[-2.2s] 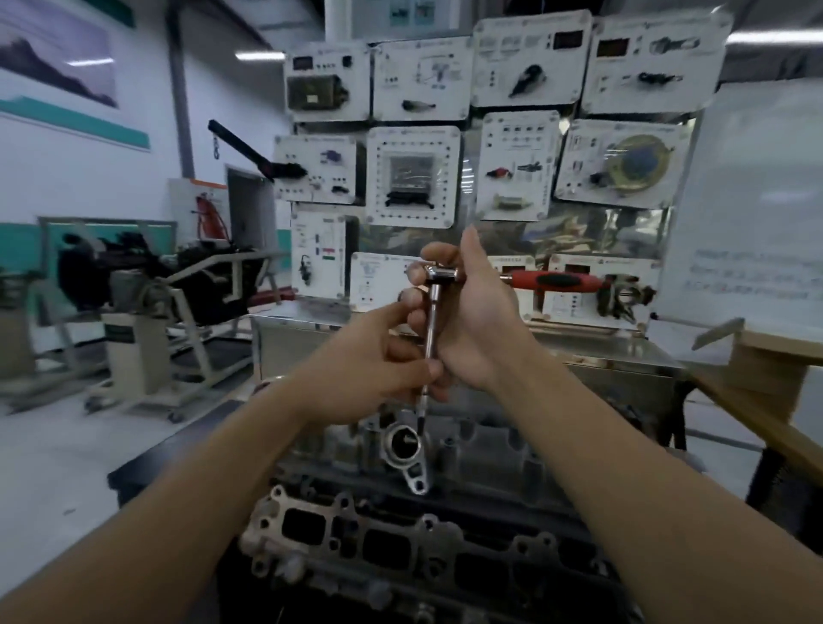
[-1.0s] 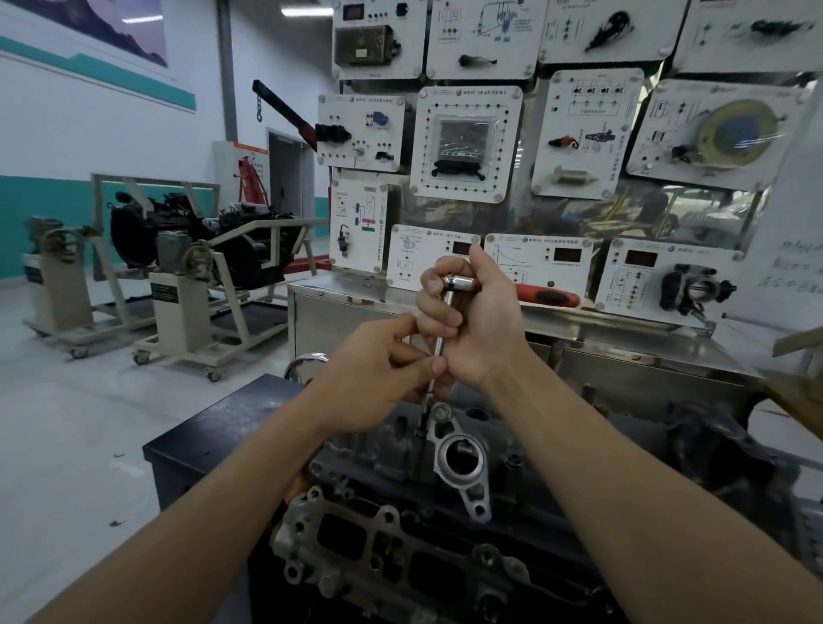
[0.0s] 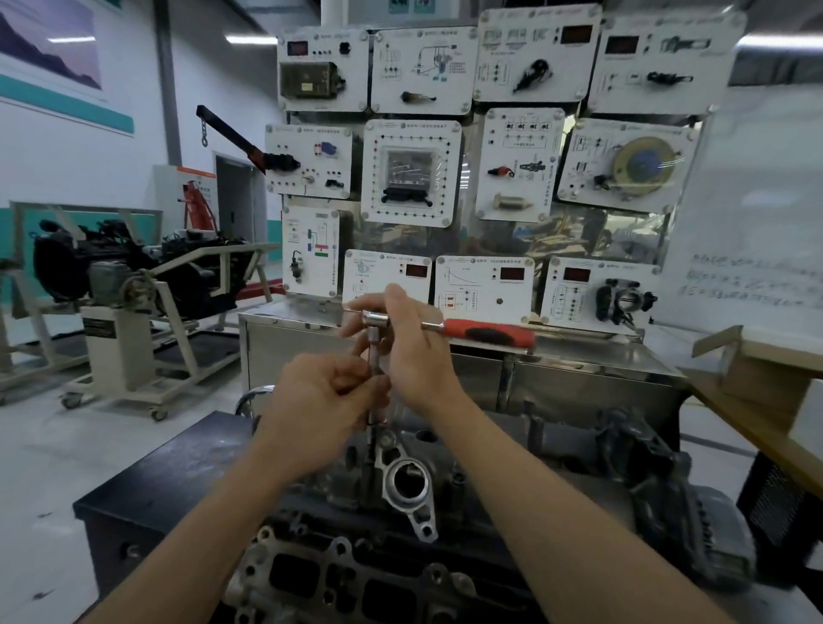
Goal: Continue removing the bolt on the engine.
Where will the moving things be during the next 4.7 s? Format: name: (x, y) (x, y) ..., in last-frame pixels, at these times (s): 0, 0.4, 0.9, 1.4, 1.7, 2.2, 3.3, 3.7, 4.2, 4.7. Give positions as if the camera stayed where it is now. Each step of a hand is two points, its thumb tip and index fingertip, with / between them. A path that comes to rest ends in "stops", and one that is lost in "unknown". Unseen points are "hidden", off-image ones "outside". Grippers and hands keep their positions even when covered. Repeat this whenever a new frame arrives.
red-handled ratchet wrench with extension and socket: (427, 325) (397, 317) (423, 339) (430, 333) (405, 315) (431, 332) (437, 325) (411, 313) (403, 311) (415, 315)
left hand: (380, 381)/(385, 396) (376, 375)/(386, 382) (374, 379)/(378, 395) (380, 380)/(378, 391) (384, 369)/(391, 381) (382, 379)/(383, 388) (392, 366)/(383, 374) (395, 366)/(412, 365) (392, 349)/(407, 355) (398, 346)/(383, 359)
right hand: (389, 286)/(345, 316) (397, 279)/(336, 296) (379, 281)/(338, 302) (393, 284)/(357, 292) (411, 276)/(348, 292) (394, 272)/(351, 288) (407, 275)/(370, 275) (408, 284)/(347, 298) (400, 272)/(345, 297) (432, 288)/(412, 301)

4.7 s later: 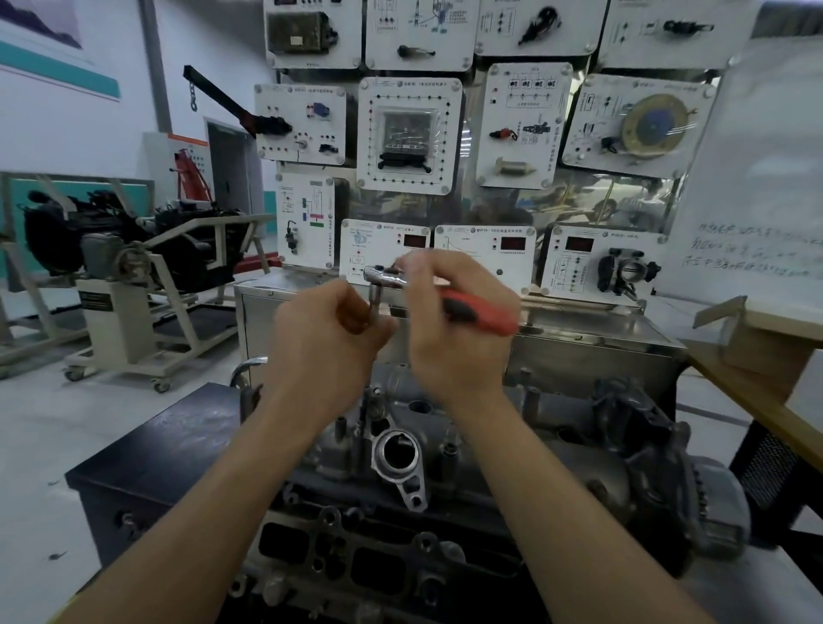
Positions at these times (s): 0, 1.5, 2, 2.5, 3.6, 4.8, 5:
red-handled ratchet wrench with extension and socket: (404, 280) (409, 278) (427, 294) (394, 316) (405, 276) (406, 275) (417, 283)
left hand: (387, 314)/(370, 328) (386, 318)/(400, 329) (379, 320)/(382, 345) (364, 326)/(365, 349) (383, 325)/(393, 334) (384, 320)/(398, 325) (372, 315)/(380, 339)
right hand: (421, 250)/(399, 264) (397, 242)/(357, 259) (377, 247)/(346, 277) (358, 254)/(353, 277) (405, 244)/(380, 247) (403, 242)/(380, 249) (382, 241)/(365, 279)

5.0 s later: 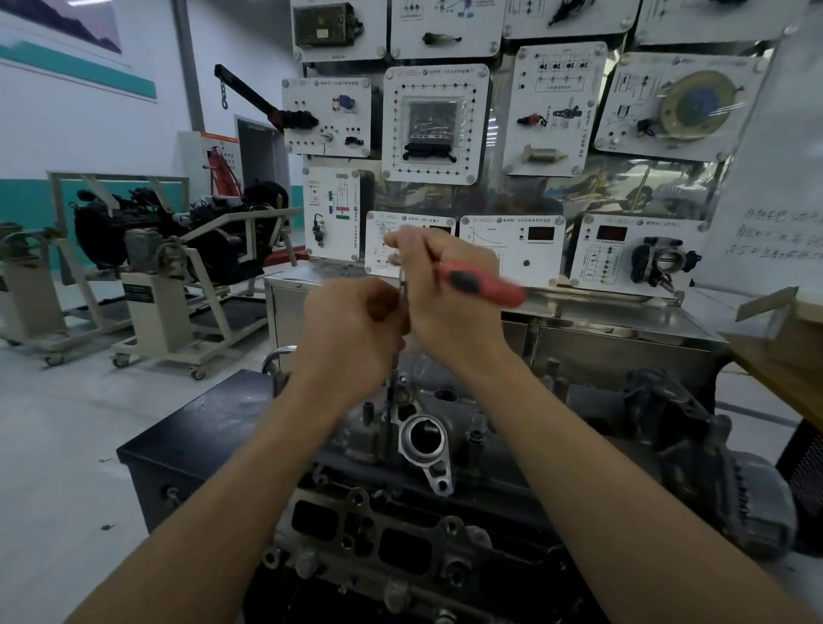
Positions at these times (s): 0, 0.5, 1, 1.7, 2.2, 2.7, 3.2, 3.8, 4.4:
red-handled ratchet wrench with extension and socket: (444, 270) (436, 260) (430, 259) (458, 265) (434, 263) (447, 258) (445, 261) (434, 261) (457, 260)
left hand: (398, 303)/(406, 326) (407, 304)/(422, 316) (409, 297)/(426, 309) (428, 296)/(410, 295) (410, 282)/(410, 308) (410, 290)/(413, 306) (406, 311)/(433, 318) (403, 305)/(424, 314) (403, 315)/(419, 315)
right hand: (409, 228)/(392, 267) (430, 233)/(409, 238) (425, 221)/(392, 230) (488, 233)/(458, 251) (458, 257)/(464, 288) (493, 244)/(497, 265) (448, 241)/(459, 273) (442, 242)/(422, 244) (428, 242)/(402, 233)

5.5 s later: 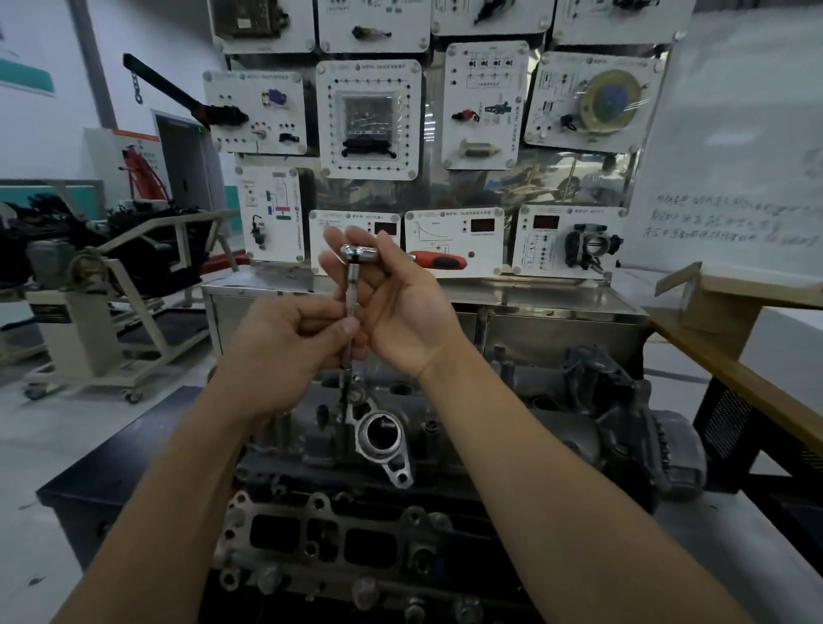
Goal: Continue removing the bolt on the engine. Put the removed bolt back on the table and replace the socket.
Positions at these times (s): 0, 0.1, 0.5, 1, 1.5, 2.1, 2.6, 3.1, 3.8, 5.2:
red-handled ratchet wrench with extension and socket: (373, 255) (399, 256) (374, 255) (374, 254) (362, 254) (370, 254) (404, 261) (283, 249) (384, 232) outside
long dark bolt: (342, 410) (342, 410) (342, 410) (342, 410) (342, 410) (342, 410) (342, 410) (369, 373) (416, 309) hidden
left hand: (352, 324)/(364, 320) (354, 320)/(347, 323) (354, 318)/(371, 322) (352, 293)/(372, 310) (352, 291)/(377, 302) (353, 292)/(370, 306) (371, 272)/(375, 289) (241, 223)/(263, 274) (341, 204)/(358, 262) outside
right hand: (373, 237)/(344, 238) (364, 237)/(337, 239) (374, 239)/(346, 236) (375, 238)/(350, 236) (359, 234)/(330, 234) (366, 236)/(356, 227) (355, 228)/(339, 231) (318, 403)/(355, 393) (429, 272)/(430, 295) outside

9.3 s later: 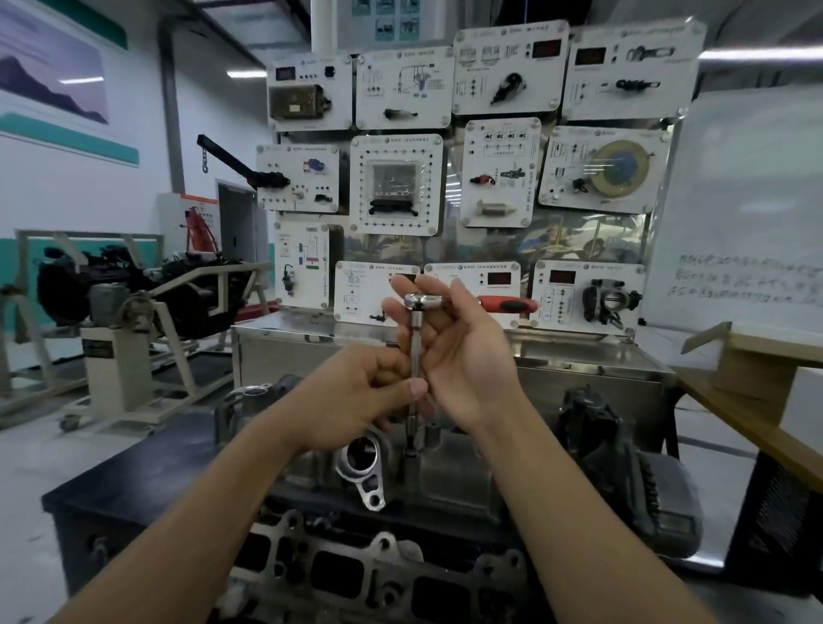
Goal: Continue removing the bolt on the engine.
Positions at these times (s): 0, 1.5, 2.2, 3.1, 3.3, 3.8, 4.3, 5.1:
red-handled ratchet wrench with extension and socket: (437, 302) (473, 302) (462, 304) (457, 305) (438, 298) (461, 307) (450, 303) (449, 299)
left hand: (421, 383)/(420, 395) (422, 393)/(408, 397) (416, 386)/(421, 389) (423, 383)/(405, 402) (424, 383)/(426, 397) (420, 383)/(411, 398) (425, 389)/(432, 411) (427, 390)/(410, 416)
right hand: (448, 281)/(413, 281) (453, 279)/(420, 290) (438, 279)/(411, 291) (431, 288)/(414, 291) (444, 285)/(414, 289) (437, 287)/(419, 299) (451, 283)/(421, 280) (452, 282)/(433, 283)

